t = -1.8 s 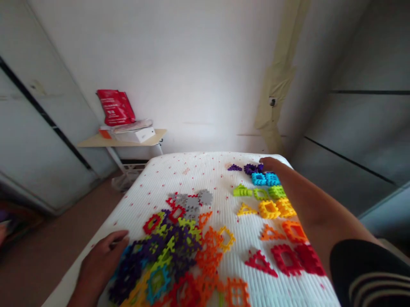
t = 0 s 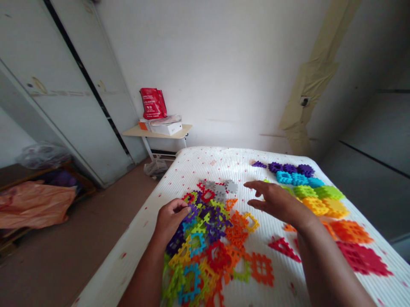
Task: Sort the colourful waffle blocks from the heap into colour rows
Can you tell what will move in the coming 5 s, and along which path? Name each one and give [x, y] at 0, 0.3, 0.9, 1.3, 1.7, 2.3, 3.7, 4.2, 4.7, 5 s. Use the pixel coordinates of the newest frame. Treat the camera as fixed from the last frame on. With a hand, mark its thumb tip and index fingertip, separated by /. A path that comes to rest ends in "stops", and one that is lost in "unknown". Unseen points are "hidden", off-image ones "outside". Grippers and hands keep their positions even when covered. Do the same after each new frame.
purple square window waffle block: [192, 211] [192, 209] [195, 207] [196, 206] [205, 211] [207, 213] hidden hidden hidden [306, 169]
left hand: [189, 208]/[188, 210] [188, 206]/[186, 207] [190, 205]/[189, 198] [191, 206]/[188, 201] [199, 210]/[195, 205] [204, 213]/[199, 209] unknown
right hand: [250, 202]/[244, 187] [248, 203]/[242, 189] [242, 209]/[234, 194] [240, 211]/[232, 196] [223, 218]/[214, 198] [208, 227]/[205, 206] [295, 171]/[289, 161] [294, 173]/[288, 165] unknown

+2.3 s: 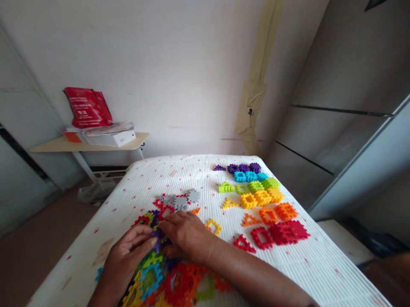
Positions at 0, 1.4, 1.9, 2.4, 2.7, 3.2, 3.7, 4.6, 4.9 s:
purple square window waffle block: [158, 238] hidden hidden hidden [254, 167] stops
purple open-frame waffle block: hidden hidden hidden hidden hidden hidden [129, 253] [144, 229] [154, 229]
right hand: [163, 253]/[159, 228] [248, 170]/[243, 162] [248, 171]/[242, 165] unknown

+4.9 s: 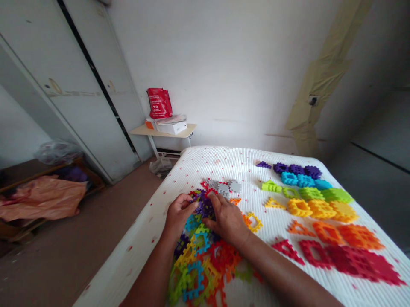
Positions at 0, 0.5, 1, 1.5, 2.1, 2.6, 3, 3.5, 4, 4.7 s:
purple open-frame waffle block: [204, 203] [208, 198] [215, 201] [212, 201] [217, 199] [285, 161] [281, 164] stops
left hand: [198, 203]/[192, 203] [199, 205]/[198, 200] [201, 205]/[202, 203] [201, 207]/[200, 208] [201, 205]/[200, 204] [196, 200]/[194, 199] [198, 200]/[194, 200] [195, 202]/[195, 202] [202, 223]/[206, 213] [195, 202]/[196, 202]
right hand: [206, 221]/[208, 197] [217, 203]/[213, 193] [221, 195]/[217, 202] [211, 207]/[209, 204] [216, 210]/[215, 191] [285, 166]/[285, 159] [281, 169]/[283, 164] [279, 168]/[281, 158] [254, 172]/[253, 161] [234, 193]/[229, 182]

